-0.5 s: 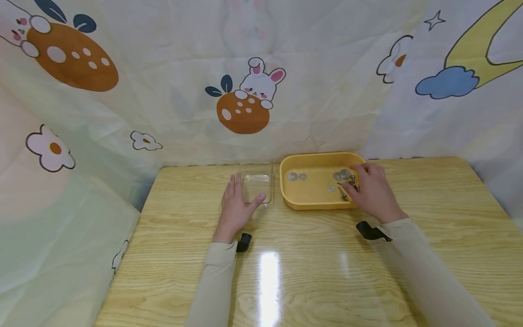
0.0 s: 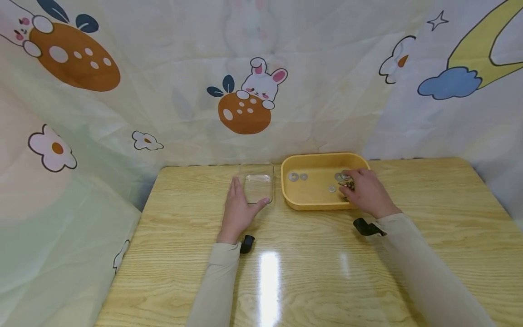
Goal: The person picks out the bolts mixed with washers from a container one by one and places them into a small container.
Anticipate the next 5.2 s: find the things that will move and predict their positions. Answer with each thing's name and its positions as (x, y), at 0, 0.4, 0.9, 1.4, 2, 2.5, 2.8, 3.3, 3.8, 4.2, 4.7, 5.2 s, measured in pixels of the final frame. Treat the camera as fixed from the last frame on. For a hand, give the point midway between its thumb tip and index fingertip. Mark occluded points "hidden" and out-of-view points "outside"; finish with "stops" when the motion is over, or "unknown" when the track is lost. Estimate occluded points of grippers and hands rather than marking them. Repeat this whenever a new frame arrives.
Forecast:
small dark metal bolt: hidden hidden hidden hidden hidden hidden (340, 182) (338, 178) (334, 175) (327, 175) (318, 177) (307, 180)
right hand: (345, 181) (342, 186) (347, 195) (347, 195) (347, 195) (347, 190) (347, 184) (345, 179) (340, 178) (334, 179) (323, 180) (312, 182)

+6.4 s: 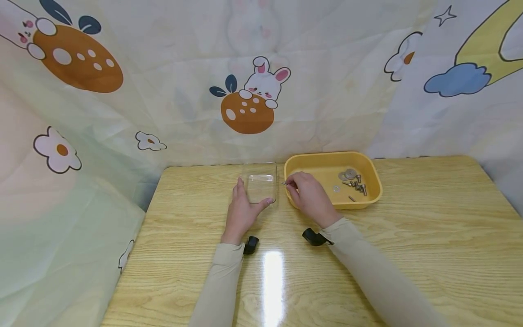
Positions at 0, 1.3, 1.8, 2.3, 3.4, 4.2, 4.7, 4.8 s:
small dark metal bolt: (285, 183) (267, 189) (266, 190) (267, 191) hidden (258, 197) stops
right hand: (289, 186) (270, 189) (270, 190) (269, 192) (273, 190) (295, 187) (309, 184) (312, 183)

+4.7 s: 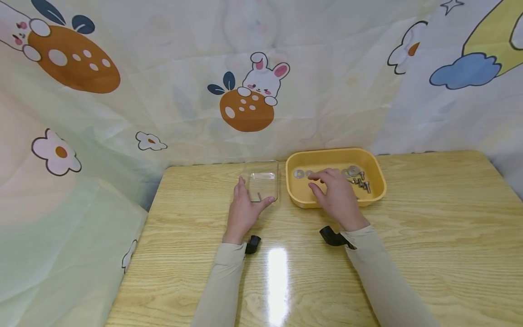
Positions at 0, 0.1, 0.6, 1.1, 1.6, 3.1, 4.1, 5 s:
right hand: (311, 182) (314, 181) (328, 177) (338, 178) (343, 178) (353, 182) (353, 180) (350, 175)

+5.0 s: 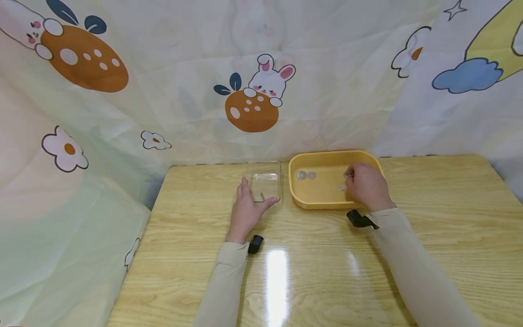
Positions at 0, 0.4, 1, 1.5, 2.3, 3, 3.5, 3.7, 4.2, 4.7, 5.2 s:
small dark metal bolt: (346, 174) (342, 177) (331, 179) (322, 181) (303, 186) (291, 186) (284, 188) (281, 187) (278, 188) stops
right hand: (353, 177) (348, 178) (337, 181) (326, 183) (306, 188) (294, 188) (286, 189) (283, 189) (279, 189) (276, 190) (275, 192)

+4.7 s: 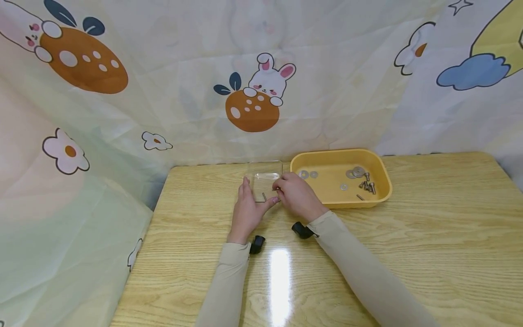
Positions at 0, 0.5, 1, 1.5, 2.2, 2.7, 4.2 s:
small dark metal bolt: (276, 189) (277, 189) (278, 189) (278, 189) (266, 194) (257, 197) (257, 197)
right hand: (277, 191) (277, 192) (277, 192) (277, 192) (279, 192) (285, 190) (325, 181)

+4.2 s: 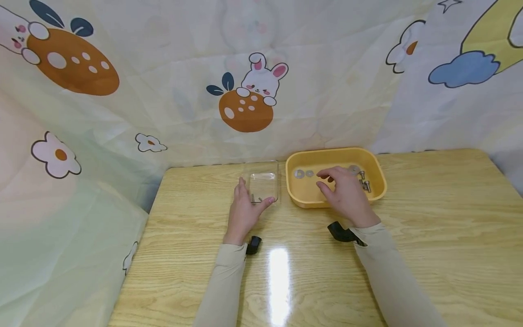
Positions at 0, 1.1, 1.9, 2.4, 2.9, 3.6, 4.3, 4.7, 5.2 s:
right hand: (320, 180) (343, 179) (354, 184) (356, 186) (357, 180) (358, 185) (354, 185) (349, 183) (340, 181)

